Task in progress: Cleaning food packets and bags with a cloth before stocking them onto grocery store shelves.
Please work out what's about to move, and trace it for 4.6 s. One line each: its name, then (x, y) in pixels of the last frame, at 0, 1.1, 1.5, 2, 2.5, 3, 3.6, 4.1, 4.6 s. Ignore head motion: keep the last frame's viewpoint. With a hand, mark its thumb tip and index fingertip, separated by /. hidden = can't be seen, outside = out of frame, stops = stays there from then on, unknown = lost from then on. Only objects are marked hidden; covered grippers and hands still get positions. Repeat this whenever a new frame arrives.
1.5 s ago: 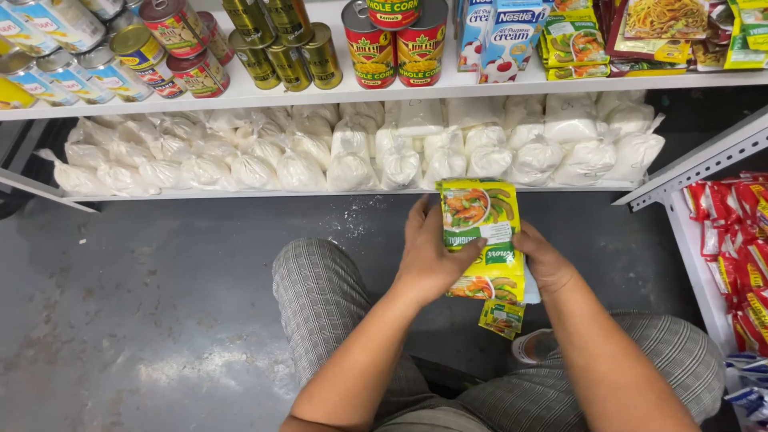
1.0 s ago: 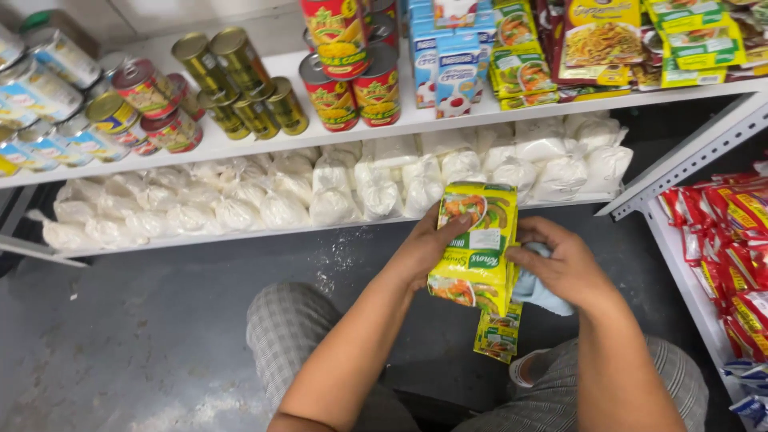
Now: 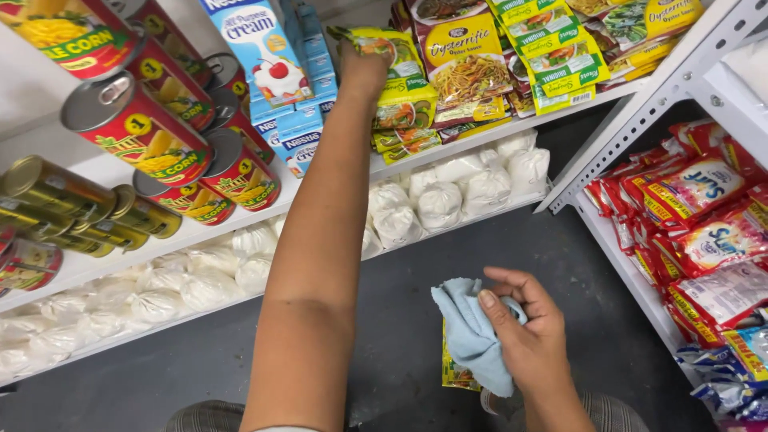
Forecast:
yellow-green Knorr sachet strip: (454, 366) (454, 366) (454, 366) (469, 335) (464, 334) (413, 303) (434, 332) (438, 373) (435, 343)
light blue cloth: (475, 332) (519, 308) (582, 271) (568, 273) (491, 277) (424, 264) (416, 305) (413, 384) (346, 316)
left hand: (384, 57)/(355, 42) (453, 195)/(449, 163) (464, 339)/(431, 327) (473, 338)/(466, 340) (441, 325)/(459, 306) (354, 329)/(354, 307) (315, 352)/(354, 332) (353, 319)/(375, 315) (375, 418)/(398, 386)
right hand: (483, 301)/(486, 274) (573, 280)/(567, 265) (630, 268)/(605, 247) (613, 261)/(596, 244) (508, 276)/(509, 257) (413, 265)/(428, 260) (393, 344)/(395, 319) outside/(398, 417) (414, 289)/(393, 304)

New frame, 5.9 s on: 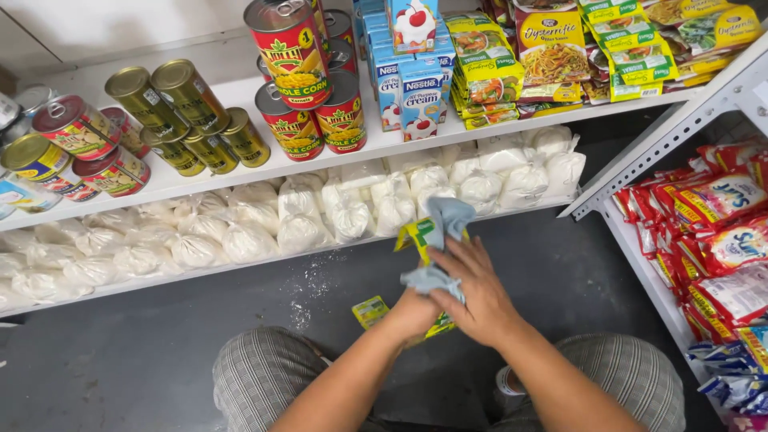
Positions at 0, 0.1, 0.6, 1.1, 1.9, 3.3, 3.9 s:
yellow-green Knorr sachet strip: (428, 258) (448, 279) (448, 286) (446, 335) (483, 284) (444, 262) (436, 254)
light blue cloth: (442, 246) (458, 238) (491, 256) (429, 259) (530, 229) (488, 268) (454, 284)
left hand: (455, 300)/(449, 262) (463, 315)/(466, 280) (455, 274)/(457, 257) (463, 296)/(473, 287) (475, 301)/(480, 304) (430, 256)/(452, 243) (428, 256)/(453, 255)
right hand: (428, 292)/(426, 248) (459, 261)/(459, 227) (470, 252)/(482, 235) (434, 282)/(433, 252) (500, 234)/(514, 236) (459, 278)/(480, 260) (439, 284)/(447, 245)

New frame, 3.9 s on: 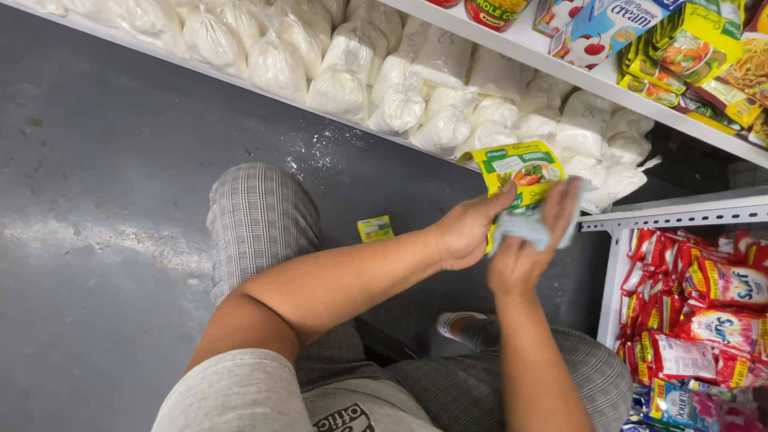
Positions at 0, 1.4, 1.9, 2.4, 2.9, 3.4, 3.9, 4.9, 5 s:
yellow-green Knorr sachet strip: (518, 180) (471, 223) (499, 195) (504, 205) (465, 193) (478, 207) (483, 208) (501, 204) (503, 205)
light blue cloth: (538, 224) (527, 208) (490, 241) (574, 211) (504, 173) (534, 175) (531, 240) (545, 195) (520, 254)
left hand: (512, 179)/(533, 190) (522, 166)/(489, 189) (495, 173)/(507, 197) (525, 193)/(527, 212) (477, 159)/(512, 171) (470, 150)/(492, 172) (458, 160)/(480, 175) (492, 161)/(505, 174) (504, 162)/(501, 188)
right hand: (519, 216)/(557, 180) (504, 225)/(539, 194) (494, 245)/(504, 219) (620, 203)/(596, 201) (522, 200)/(533, 162) (538, 197)/(558, 174) (503, 221)/(527, 197) (563, 180)/(558, 167) (568, 191)/(519, 179)

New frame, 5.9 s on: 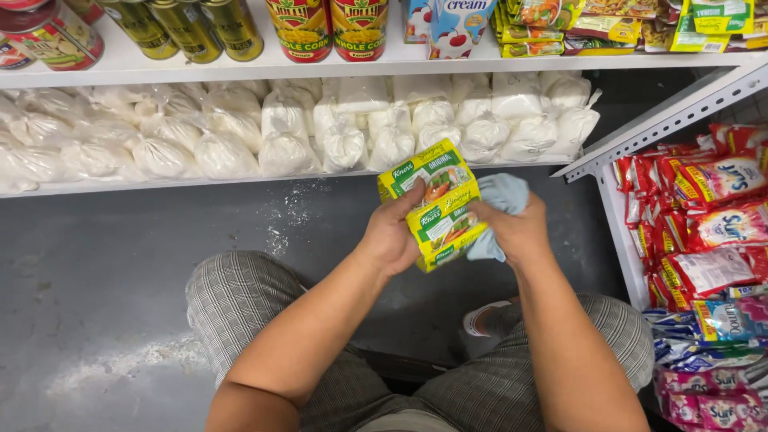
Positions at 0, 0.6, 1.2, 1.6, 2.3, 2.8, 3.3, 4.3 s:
yellow-green Knorr sachet strip: (434, 202) (427, 201) (396, 204) (387, 191) (420, 162) (417, 213) (452, 194) (442, 211)
light blue cloth: (498, 210) (467, 166) (465, 267) (467, 238) (414, 212) (431, 182) (497, 189) (483, 202)
left hand: (419, 183)/(437, 182) (387, 172)/(434, 165) (335, 139)/(363, 149) (271, 130)/(316, 113) (394, 166)/(435, 173) (374, 166)/(432, 157) (457, 198)/(461, 183) (448, 191)/(457, 197)
right hand: (466, 204)/(482, 188) (478, 182)/(477, 159) (446, 283)/(418, 244) (442, 264)/(429, 216) (416, 227)/(417, 197) (435, 207)/(445, 185) (484, 185)/(498, 172) (484, 179)/(479, 197)

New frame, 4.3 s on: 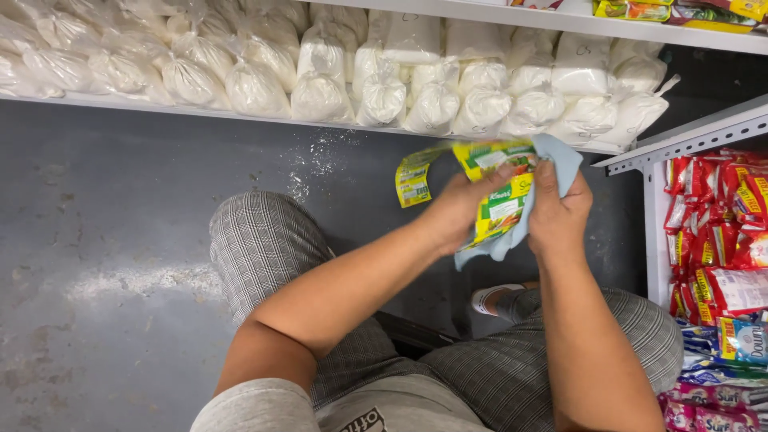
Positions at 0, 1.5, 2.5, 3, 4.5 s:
yellow-green Knorr sachet strip: (494, 190) (488, 208) (465, 259) (539, 197) (508, 176)
light blue cloth: (542, 186) hidden (456, 260) (520, 219) (579, 140)
left hand: (508, 168)/(512, 177) (481, 210)/(493, 181) (443, 215)/(457, 199) (519, 195)/(596, 143) (498, 151)/(540, 150)
right hand: (549, 161)/(539, 180) (581, 137)/(487, 163) (468, 285)/(471, 269) (647, 128)/(550, 124) (587, 158)/(604, 123)

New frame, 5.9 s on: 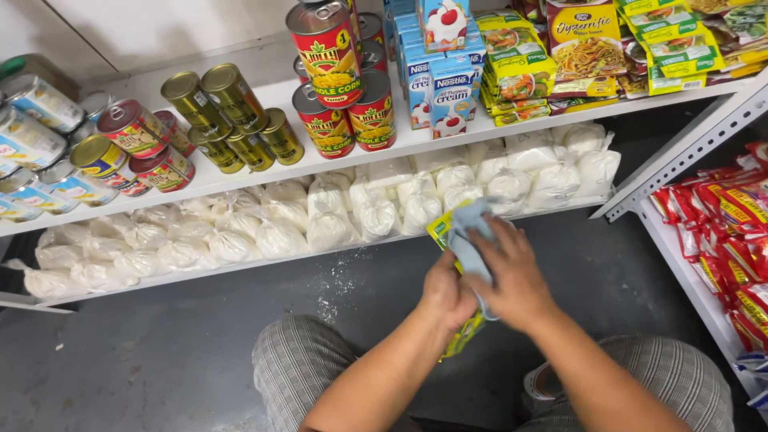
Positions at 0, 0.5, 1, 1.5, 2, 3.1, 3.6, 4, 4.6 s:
yellow-green Knorr sachet strip: (454, 270) (440, 233) (454, 233) (456, 251) (470, 257) (453, 256) (480, 258) (459, 262) (479, 267)
light blue cloth: (472, 240) (514, 282) (504, 259) (498, 231) (513, 252) (489, 236) (537, 228) (482, 224) (522, 224)
left hand: (451, 240)/(477, 237) (384, 203)/(422, 193) (446, 223)/(460, 215) (424, 215)/(472, 207) (461, 247)/(477, 246) (405, 212)/(458, 207) (479, 241)/(492, 247) (429, 223)/(473, 224) (483, 247)/(493, 250)
right hand: (464, 278)/(468, 233) (494, 271)/(487, 244) (491, 249)/(497, 236) (491, 253)/(501, 214) (497, 232)/(501, 228) (483, 249)/(497, 217) (544, 223)/(556, 215) (485, 242)/(486, 216) (519, 221)/(531, 212)

